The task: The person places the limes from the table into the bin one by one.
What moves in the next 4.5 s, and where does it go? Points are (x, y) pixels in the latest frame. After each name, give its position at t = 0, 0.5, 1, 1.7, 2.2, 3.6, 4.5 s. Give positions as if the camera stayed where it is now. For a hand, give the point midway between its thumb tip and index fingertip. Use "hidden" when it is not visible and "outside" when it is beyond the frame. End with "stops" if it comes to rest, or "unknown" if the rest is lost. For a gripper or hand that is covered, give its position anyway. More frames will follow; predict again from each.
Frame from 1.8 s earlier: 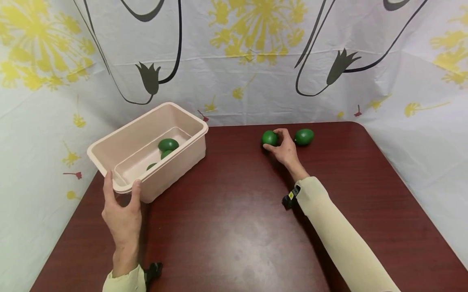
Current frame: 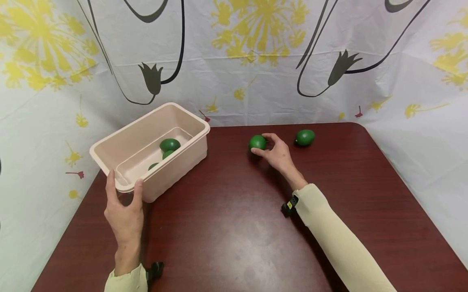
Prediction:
green lime: (257, 144) (251, 142) (247, 141) (236, 144) (228, 146) (206, 153) (193, 153)
right hand: (261, 142) (255, 140) (251, 140) (239, 143) (232, 146) (209, 154) (197, 154)

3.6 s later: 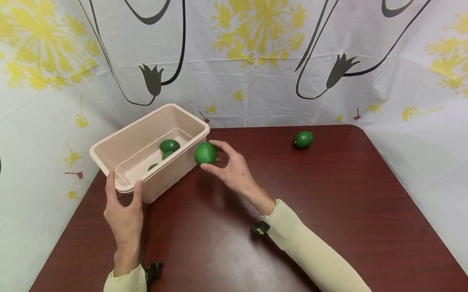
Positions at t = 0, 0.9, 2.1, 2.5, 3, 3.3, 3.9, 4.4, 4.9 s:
green lime: (205, 154) (193, 154) (188, 152) (183, 150) (179, 145) (173, 145) (157, 160) (142, 174) (142, 174)
right hand: (209, 154) (197, 155) (192, 152) (187, 150) (185, 147) (180, 144) (188, 147) (214, 146) (235, 144)

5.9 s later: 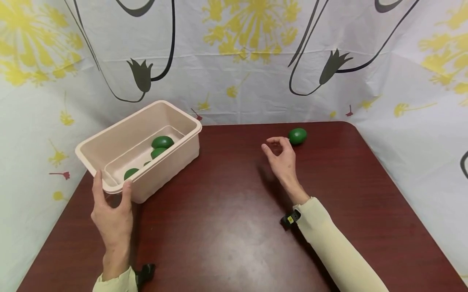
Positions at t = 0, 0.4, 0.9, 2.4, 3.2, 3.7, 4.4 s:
green lime: (298, 136) (298, 136) (298, 136) (298, 137) (299, 137) (297, 140) (292, 144)
right hand: (269, 143) (278, 141) (289, 142) (300, 138) (303, 138) (302, 139) (296, 144)

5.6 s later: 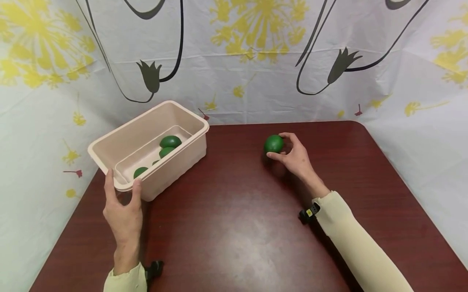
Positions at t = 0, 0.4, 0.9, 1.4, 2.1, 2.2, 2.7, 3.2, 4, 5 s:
green lime: (274, 144) (266, 145) (259, 146) (255, 145) (244, 149) (242, 148) (232, 151) (222, 153) (209, 155) (198, 151)
right hand: (277, 145) (269, 145) (263, 146) (259, 146) (247, 150) (245, 150) (236, 151) (226, 154) (213, 157) (202, 153)

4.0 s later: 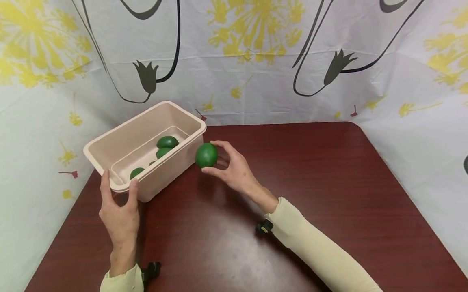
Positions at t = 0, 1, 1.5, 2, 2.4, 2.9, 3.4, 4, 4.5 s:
green lime: (206, 156) (195, 152) (190, 152) (184, 152) (180, 150) (175, 145) (169, 142) hidden hidden
right hand: (210, 157) (199, 153) (194, 152) (188, 153) (185, 151) (181, 148) (177, 142) (186, 148) (215, 154)

